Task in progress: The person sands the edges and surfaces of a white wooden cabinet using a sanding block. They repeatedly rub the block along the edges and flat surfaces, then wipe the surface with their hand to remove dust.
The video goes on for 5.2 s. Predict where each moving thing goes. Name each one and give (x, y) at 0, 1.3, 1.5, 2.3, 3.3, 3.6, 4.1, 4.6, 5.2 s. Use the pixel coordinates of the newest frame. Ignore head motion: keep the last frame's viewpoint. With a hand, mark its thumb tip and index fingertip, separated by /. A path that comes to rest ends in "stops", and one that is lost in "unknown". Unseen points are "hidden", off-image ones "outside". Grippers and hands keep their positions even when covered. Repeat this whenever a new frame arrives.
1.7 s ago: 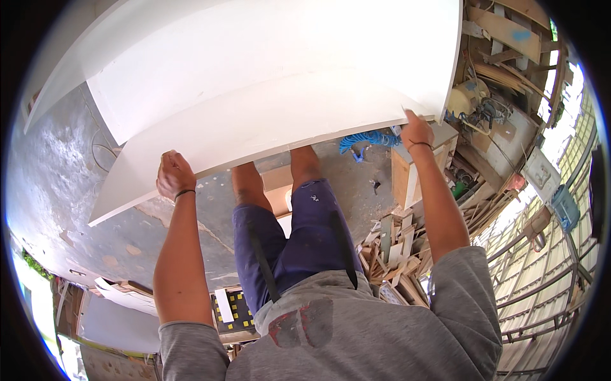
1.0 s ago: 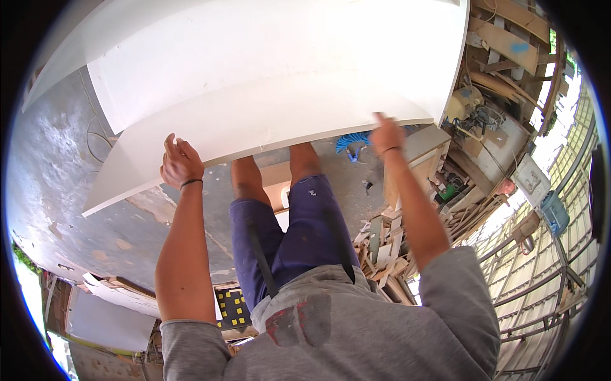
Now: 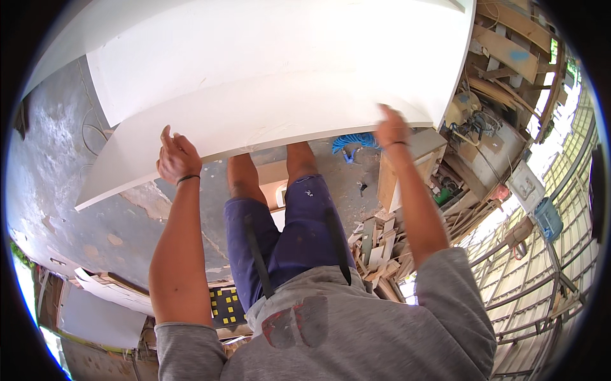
small flat metal scraper blade: (381, 108) (387, 116) (267, 139) (381, 119) (334, 113) (409, 133) (419, 115) (282, 126) (293, 121)
left hand: (175, 134)/(168, 127) (175, 135)/(169, 127) (173, 135)/(168, 127) (173, 136)/(167, 127) (203, 128)/(195, 115) (365, 136)/(367, 123) (287, 142)/(288, 137) (184, 165)/(181, 163) (142, 142)/(144, 156)
right hand: (381, 121)/(379, 104) (381, 129)/(380, 114) (271, 155)/(265, 143) (383, 127)/(380, 122) (340, 128)/(330, 112) (407, 145)/(409, 131) (422, 126)/(418, 113) (291, 140)/(284, 123) (299, 135)/(294, 117)

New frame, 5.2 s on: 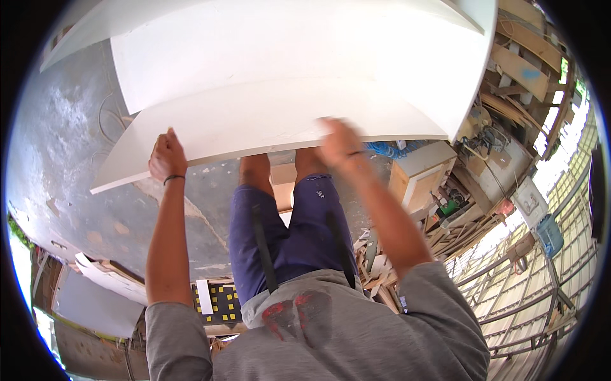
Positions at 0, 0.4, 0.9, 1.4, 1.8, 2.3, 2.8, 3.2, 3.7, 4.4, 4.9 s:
small flat metal scraper blade: (324, 125) (258, 141) (326, 131) (423, 130) (255, 143) (260, 138) (365, 132) (320, 120) (281, 128) (223, 145) (278, 131)
left hand: (170, 129)/(170, 143) (165, 133)/(167, 140) (161, 137)/(164, 139) (165, 136)/(166, 134) (173, 137)/(176, 134) (147, 174)/(144, 166) (178, 168)/(177, 159) (190, 167)/(190, 156) (230, 160)/(230, 151) (142, 165)/(128, 171) (117, 168)/(112, 183)
right hand: (328, 138)/(325, 121) (257, 158)/(254, 150) (323, 146)/(321, 130) (420, 142)/(420, 129) (267, 152)/(260, 137) (257, 152)/(258, 135) (359, 145)/(363, 130) (319, 134)/(317, 117) (285, 145)/(280, 128) (230, 162)/(225, 148) (281, 144)/(277, 130)

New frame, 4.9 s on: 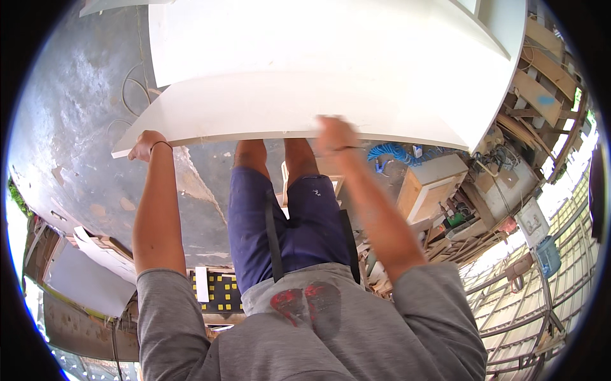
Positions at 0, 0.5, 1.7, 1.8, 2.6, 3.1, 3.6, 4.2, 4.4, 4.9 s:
small flat metal scraper blade: (321, 121) (371, 126) (367, 125) (291, 122) (277, 117) (237, 127) (217, 133) (230, 132) (288, 112) (221, 134)
left hand: (143, 138)/(135, 153) (146, 139)/(138, 158) (147, 139)/(137, 157) (146, 140)/(137, 158) (149, 142)/(141, 157) (152, 137)/(141, 158) (149, 139)/(140, 156) (149, 137)/(140, 156) (155, 146)/(139, 157) (150, 137)/(140, 153)
right hand: (324, 133)/(319, 119) (370, 134)/(371, 123) (365, 135)/(368, 121) (291, 133)/(291, 118) (282, 132)/(279, 115) (242, 142)/(238, 127) (224, 143)/(226, 131) (243, 146)/(242, 129) (288, 130)/(285, 112) (224, 149)/(218, 133)

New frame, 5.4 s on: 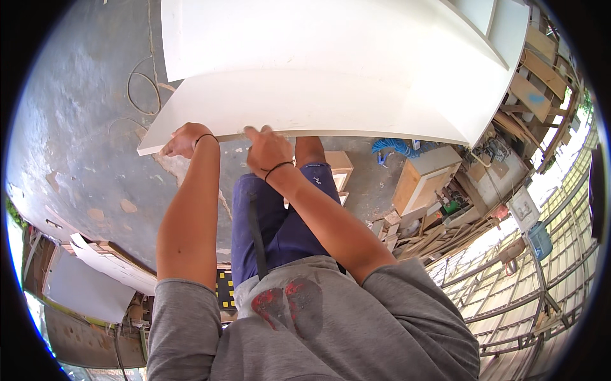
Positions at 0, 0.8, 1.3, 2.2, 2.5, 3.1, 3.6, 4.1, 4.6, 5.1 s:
small flat metal scraper blade: (255, 130) (369, 115) (292, 110) (425, 171) (424, 163) (358, 131) (387, 125) (425, 129) (402, 114) (404, 119)
left hand: (173, 135)/(162, 154) (174, 134)/(162, 154) (173, 136)/(162, 156) (407, 143)/(408, 130) (406, 137)/(412, 135) (321, 135)/(323, 131) (285, 132)/(284, 129) (233, 133)/(230, 128) (232, 139)/(227, 128) (246, 144)/(242, 131)
right hand: (263, 139)/(260, 126) (366, 126)/(366, 114) (299, 122)/(294, 107) (417, 176)/(421, 171) (417, 170)/(421, 163) (369, 140)/(364, 126) (395, 134)/(388, 123) (429, 135)/(423, 128) (405, 126)/(404, 113) (404, 131)/(405, 119)

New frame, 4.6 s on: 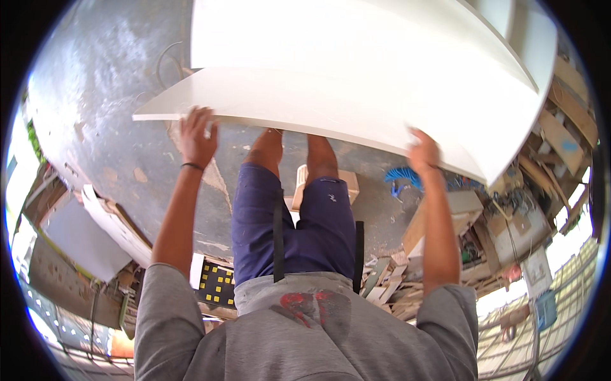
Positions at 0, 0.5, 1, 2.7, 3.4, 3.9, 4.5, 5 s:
small flat metal scraper blade: (411, 131) (411, 137) (180, 111) (256, 116) (196, 114) (203, 117) (210, 114) (202, 108)
left hand: (215, 123)/(212, 111) (221, 128)/(218, 115) (158, 117)/(160, 108) (144, 114)/(151, 116) stops
right hand: (411, 146)/(413, 131) (409, 151)/(412, 138) (188, 120)/(189, 108) (252, 124)/(258, 111) (207, 121)/(207, 110) (223, 127)/(224, 111) (221, 122)/(224, 110) (205, 123)/(209, 117)

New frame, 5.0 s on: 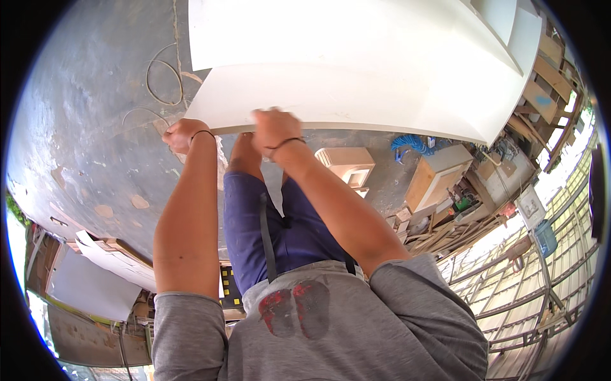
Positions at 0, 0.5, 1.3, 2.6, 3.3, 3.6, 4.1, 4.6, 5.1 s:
small flat metal scraper blade: (258, 114) (418, 122) (317, 109) (232, 119) (393, 123) (275, 112) (349, 119) (241, 108) (183, 129)
left hand: (167, 130)/(173, 130) (166, 130)/(170, 127) (167, 129)/(174, 127) (190, 191)/(186, 185) (202, 144)/(205, 127) (181, 159)/(181, 145) (192, 199)/(186, 187) (192, 199)/(186, 188) (188, 201)/(182, 191)
right hand: (268, 130)/(268, 123) (418, 130)/(415, 122) (321, 123)/(320, 110) (235, 132)/(234, 115) (387, 134)/(392, 120) (274, 127)/(277, 106) (337, 133)/(342, 113) (242, 127)/(242, 109) (195, 144)/(194, 129)

